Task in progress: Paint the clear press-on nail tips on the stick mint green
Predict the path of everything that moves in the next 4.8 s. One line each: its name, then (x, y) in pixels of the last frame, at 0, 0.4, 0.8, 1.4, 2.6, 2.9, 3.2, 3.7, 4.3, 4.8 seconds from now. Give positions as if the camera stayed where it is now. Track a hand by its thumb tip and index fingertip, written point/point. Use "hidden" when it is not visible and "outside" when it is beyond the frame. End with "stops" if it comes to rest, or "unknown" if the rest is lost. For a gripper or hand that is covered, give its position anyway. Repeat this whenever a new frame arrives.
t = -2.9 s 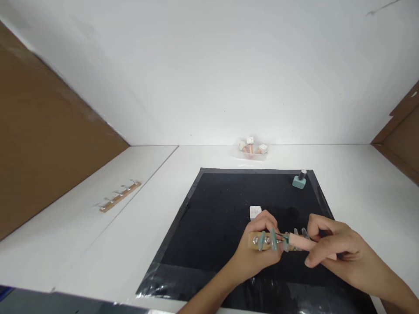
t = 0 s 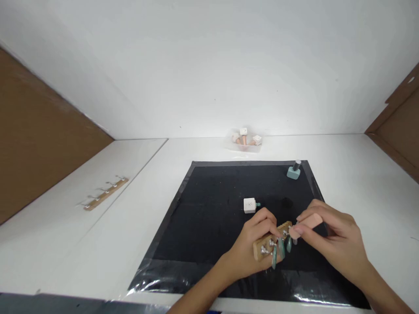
wooden stick with mint and clear nail tips: (274, 242) (273, 236) (275, 236) (279, 243) (278, 263) (280, 263) (280, 256) (282, 250) (281, 248) (274, 251)
pink polish brush cap: (306, 226) (309, 215) (313, 222) (317, 213) (300, 234) (301, 234) (301, 232) (303, 229) (309, 228) (299, 221)
left hand: (285, 252)/(282, 244) (281, 245)/(278, 241) (278, 242)/(272, 241) (285, 251)/(273, 243) (281, 256)/(274, 247) (283, 258)/(279, 250) (285, 253)/(279, 246) (292, 253)/(279, 242) (286, 249)/(277, 241) (275, 244)/(267, 236)
right hand: (296, 220)/(302, 234) (298, 211)/(306, 228) (301, 215)/(304, 225) (309, 211)/(309, 216) (302, 225)/(295, 235) (296, 228)/(296, 237) (289, 222)/(296, 236) (288, 216)/(309, 240) (304, 216)/(308, 231) (300, 213)/(292, 218)

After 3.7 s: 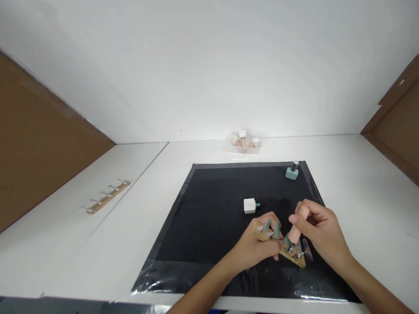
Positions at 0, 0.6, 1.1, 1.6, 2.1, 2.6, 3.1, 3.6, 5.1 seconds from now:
wooden stick with mint and clear nail tips: (280, 246) (279, 244) (272, 247) (272, 249) (277, 255) (280, 251) (277, 252) (274, 252) (281, 254)
pink polish brush cap: (299, 225) (304, 224) (295, 217) (295, 222) (295, 227) (300, 229) (309, 214) (310, 222) (307, 222)
left hand: (289, 249)/(277, 239) (283, 245)/(275, 237) (273, 240)/(266, 233) (272, 241)/(265, 234) (279, 251)/(277, 244) (287, 251)/(276, 243) (281, 247)/(271, 241) (275, 243)/(264, 238) (288, 257)/(276, 250)
right hand: (285, 213)/(305, 236) (299, 213)/(303, 227) (295, 210)/(288, 216) (295, 220)/(289, 222) (293, 217)/(293, 230) (286, 217)/(305, 242) (315, 207)/(302, 212) (312, 219)/(303, 224) (303, 208)/(304, 226)

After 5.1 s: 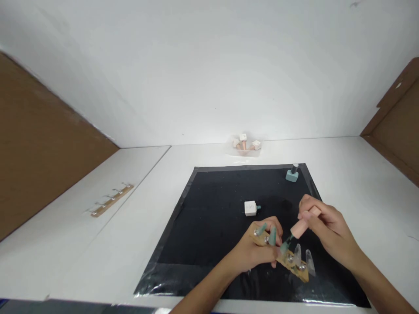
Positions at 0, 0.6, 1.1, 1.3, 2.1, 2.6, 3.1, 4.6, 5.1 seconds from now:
pink polish brush cap: (305, 222) (309, 224) (302, 235) (309, 219) (308, 220) (310, 222) (305, 228) (306, 226) (303, 230)
left hand: (288, 258)/(276, 251) (282, 262)/(274, 255) (283, 263)/(273, 255) (283, 261)/(275, 253) (283, 251)/(270, 245) (276, 246)/(266, 241) (273, 246)/(264, 238) (273, 252)/(266, 245) (271, 253)/(267, 246)
right hand: (301, 209)/(302, 227) (308, 211)/(304, 227) (303, 221)/(299, 234) (308, 209)/(306, 223) (309, 212)/(304, 223) (312, 216)/(302, 224) (306, 227)/(299, 235) (313, 222)/(300, 227) (309, 227)/(298, 233)

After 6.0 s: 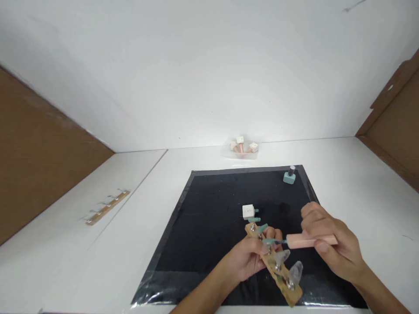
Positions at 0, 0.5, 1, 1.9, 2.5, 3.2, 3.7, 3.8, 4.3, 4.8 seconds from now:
wooden stick with mint and clear nail tips: (272, 261) (273, 262) (274, 252) (271, 251) (274, 240) (291, 229) (292, 239) (285, 233) stops
pink polish brush cap: (310, 240) (299, 242) (302, 224) (300, 220) (307, 203) (321, 197) (315, 204) (314, 205) (314, 194) (315, 187)
white square polish bottle: (248, 211) (248, 211) (248, 211) (248, 211) (248, 211) (248, 211) (248, 211) (248, 211) (250, 212) (265, 231)
left hand: (268, 253)/(262, 245) (271, 254)/(265, 245) (271, 246)/(265, 233) (270, 246)/(267, 232) (279, 237)/(272, 224) (296, 223)/(281, 218) (291, 242)/(279, 236) (280, 250)/(267, 241) (253, 223)/(253, 213) (266, 246)/(267, 231)
right hand: (317, 241)/(302, 243) (308, 245)/(293, 247) (301, 215)/(297, 226) (304, 215)/(295, 221) (306, 194)/(304, 202) (322, 190)/(319, 196) (316, 195)/(312, 202) (314, 196)/(310, 203) (315, 190)/(308, 191) (314, 186)/(306, 184)

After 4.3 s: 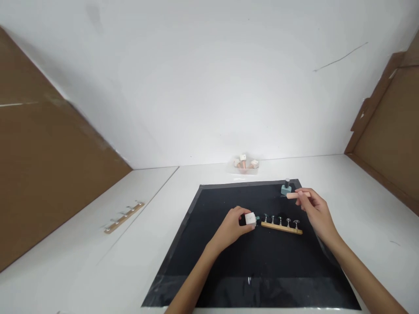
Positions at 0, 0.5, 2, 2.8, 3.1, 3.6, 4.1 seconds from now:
pink polish brush cap: (298, 195) (300, 190) (272, 219) (269, 221) stops
white square polish bottle: (251, 220) (263, 235) (242, 210) (243, 212) (244, 214) (244, 216) (244, 217)
left hand: (252, 225)/(252, 217) (263, 242)/(263, 230) (242, 210)/(243, 199) (242, 212)/(245, 200) (241, 214)/(246, 201) (240, 217)/(246, 203) (240, 219)/(245, 206)
right hand: (297, 191)/(294, 194) (298, 189)/(294, 189) (276, 223)/(265, 215) (273, 226)/(259, 218) (271, 220)/(261, 218) stops

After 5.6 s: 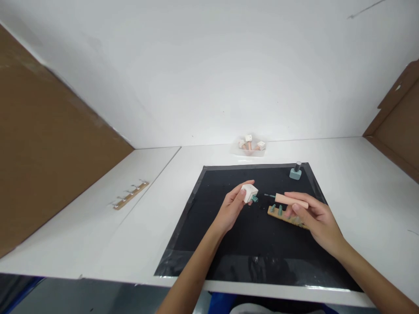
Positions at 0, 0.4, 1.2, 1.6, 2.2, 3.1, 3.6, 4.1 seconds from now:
pink polish brush cap: (291, 201) (282, 205) (273, 211) (273, 210) (271, 210) (281, 205) (285, 202) (289, 199)
white square polish bottle: (249, 194) (247, 191) (244, 192) (248, 192) (253, 197) (243, 187) (245, 195) (246, 198)
left hand: (246, 187)/(254, 182) (247, 194)/(247, 182) (243, 189)/(244, 184) (246, 191)/(249, 185) (252, 201)/(249, 193) (239, 184)/(242, 183) (247, 185)/(243, 197) (247, 192)/(247, 197)
right hand: (291, 203)/(280, 197) (282, 206)/(273, 201) (276, 215)/(262, 205) (278, 214)/(266, 205) (277, 215)/(262, 206) (283, 204)/(273, 200) (291, 197)/(276, 202) (294, 194)/(280, 198)

